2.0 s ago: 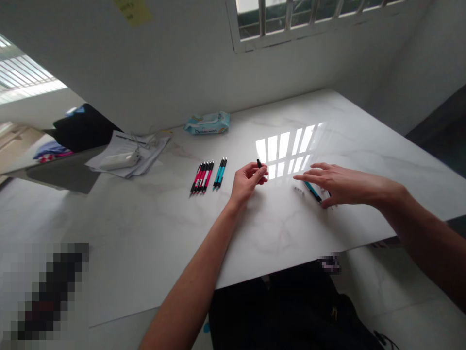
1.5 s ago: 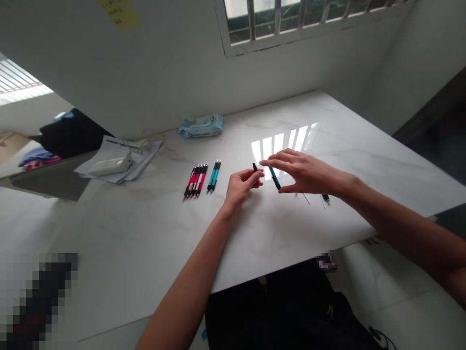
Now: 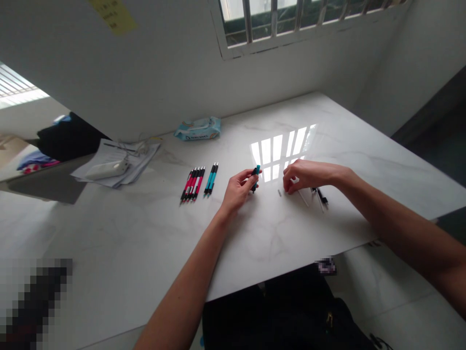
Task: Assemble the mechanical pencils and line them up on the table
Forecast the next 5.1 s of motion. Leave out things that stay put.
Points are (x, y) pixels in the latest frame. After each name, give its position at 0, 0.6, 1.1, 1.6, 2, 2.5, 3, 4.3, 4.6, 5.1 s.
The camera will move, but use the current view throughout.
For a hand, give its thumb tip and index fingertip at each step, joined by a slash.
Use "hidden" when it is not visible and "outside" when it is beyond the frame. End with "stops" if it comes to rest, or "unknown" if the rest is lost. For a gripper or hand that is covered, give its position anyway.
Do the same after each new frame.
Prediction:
teal pencil barrel: (256, 178) (265, 183) (266, 183) (266, 183) (265, 183) (263, 181) (260, 180) (265, 181) (265, 181) (256, 179)
black pencil grip section: (255, 171) (264, 179) (264, 179) (264, 179) (265, 180) (261, 177) (259, 175) (264, 178) (263, 177) (254, 173)
thin white refill tube: (303, 198) (303, 198) (303, 198) (303, 198) (298, 192) (280, 180) (282, 181) (286, 153) (285, 153) (263, 155)
small metal spring: (280, 193) (280, 193) (280, 193) (280, 193) (280, 193) (280, 193) (280, 193) (280, 193) (280, 193) (278, 173)
left hand: (262, 175)/(262, 174) (271, 184)/(272, 181) (271, 184)/(272, 182) (271, 185)/(272, 183) (272, 184)/(271, 182) (269, 181)/(268, 179) (266, 180)/(265, 178) (271, 183)/(270, 182) (270, 182)/(269, 181) (262, 176)/(262, 173)
right hand: (288, 193)/(289, 194) (275, 170)/(276, 166) (274, 177)/(277, 171) (276, 179)/(279, 177) (288, 189)/(293, 185) (282, 179)/(281, 181) (288, 179)/(287, 180) (278, 155)/(275, 155) (276, 158)/(273, 158) (273, 195)/(271, 198)

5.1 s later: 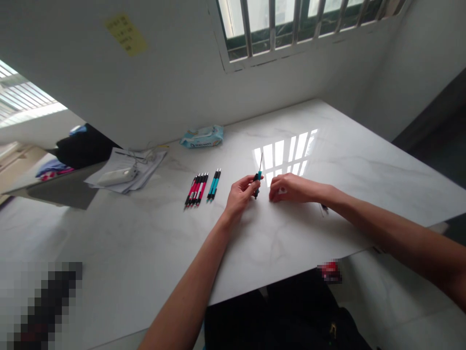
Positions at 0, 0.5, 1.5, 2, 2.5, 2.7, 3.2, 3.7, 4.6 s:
teal pencil barrel: (258, 184) (252, 186) (259, 189) (258, 194) (247, 183) (250, 185) (252, 185) (260, 186) (259, 184)
black pencil grip section: (256, 178) (250, 186) (257, 192) (265, 190) (283, 164) (281, 168) (280, 171) (278, 180) (273, 181)
thin white refill tube: (261, 162) (267, 174) (271, 183) (276, 184) (263, 173) (267, 176) (268, 178) hidden hidden
small metal spring: (274, 183) (275, 167) (272, 180) hidden hidden hidden hidden hidden hidden
left hand: (263, 181)/(264, 178) (257, 188)/(259, 187) (260, 193)/(265, 191) (267, 195)/(271, 194) (250, 185)/(254, 182) (253, 187)/(257, 185) (254, 188)/(258, 187) (262, 192)/(266, 188) (259, 191)/(263, 187)
right hand: (274, 199)/(272, 202) (278, 170)/(276, 172) (274, 184)/(272, 182) (269, 188)/(269, 188) (278, 169)/(277, 168) (277, 173)/(274, 169) (277, 176)/(277, 174) (271, 186)/(272, 186) (274, 187)/(274, 183)

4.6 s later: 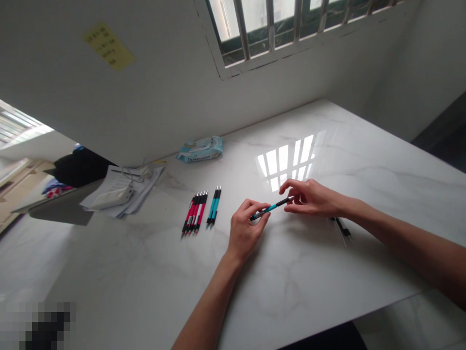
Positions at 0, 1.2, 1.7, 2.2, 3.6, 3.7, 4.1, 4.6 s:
teal pencil barrel: (267, 209) (267, 209) (266, 207) (268, 207) (218, 201) stops
black pencil grip section: hidden hidden hidden hidden (306, 199) (290, 212) (272, 205) (273, 205)
left hand: (267, 213)/(272, 208) (268, 213)/(272, 208) (268, 210)/(270, 206) (265, 211)/(270, 207) (264, 203)/(263, 200) (280, 211)/(277, 200) (280, 214)/(275, 206) (280, 212)/(276, 205)
right hand: (285, 209)/(283, 202) (287, 204)/(288, 203) (288, 205)/(289, 204) (281, 203)/(294, 213) (309, 211)/(295, 189) (293, 221)/(276, 202) (310, 197)/(305, 190) (302, 188)/(301, 182)

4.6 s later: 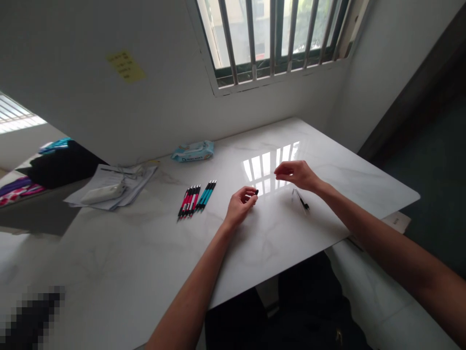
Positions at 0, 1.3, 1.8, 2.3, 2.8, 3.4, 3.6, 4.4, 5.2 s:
black pencil grip section: (254, 193) (247, 185) (253, 186) (253, 186) (253, 186) (252, 187) (253, 187) (245, 182) (247, 183)
left hand: (259, 197)/(257, 193) (255, 186)/(251, 186) (259, 187)/(255, 186) (259, 189)/(253, 187) (258, 185)/(253, 185) (261, 187)/(256, 186) (261, 186)/(256, 185) (254, 184)/(248, 183) (257, 185)/(254, 186)
right hand: (275, 179)/(275, 176) (253, 188)/(252, 184) (258, 185)/(258, 184) (256, 186)/(258, 185) (255, 186)/(257, 184) (256, 184)/(262, 191) (258, 185)/(258, 186) (254, 183)/(259, 193) (308, 209)/(292, 186)

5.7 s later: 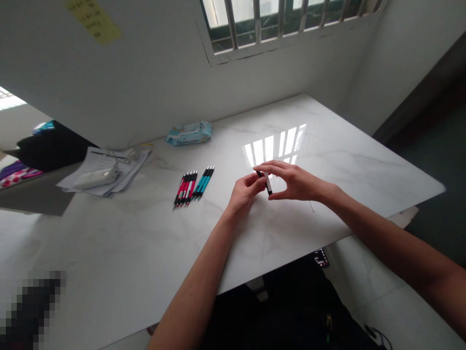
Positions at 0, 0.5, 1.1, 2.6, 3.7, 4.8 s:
white pencil barrel with black end: (267, 184) (264, 179) (258, 183) (262, 183) (261, 186) (258, 182)
thin white refill tube: (311, 206) (311, 206) (311, 206) (311, 206) (311, 206) (299, 211)
right hand: (269, 196)/(251, 171) (291, 188)/(286, 177) (277, 167)/(277, 169) (264, 172)/(267, 171) (274, 176)/(278, 177) (302, 206)/(308, 212)

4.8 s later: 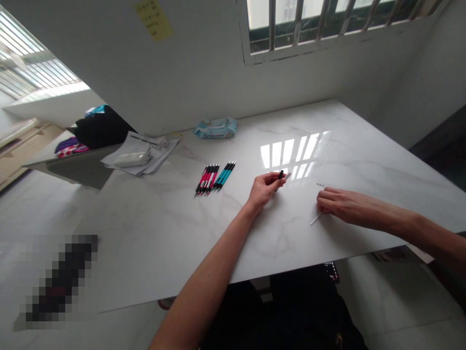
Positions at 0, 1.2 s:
thin white refill tube: (318, 216) (301, 157)
right hand: (321, 211)/(327, 218) (301, 155)/(296, 159)

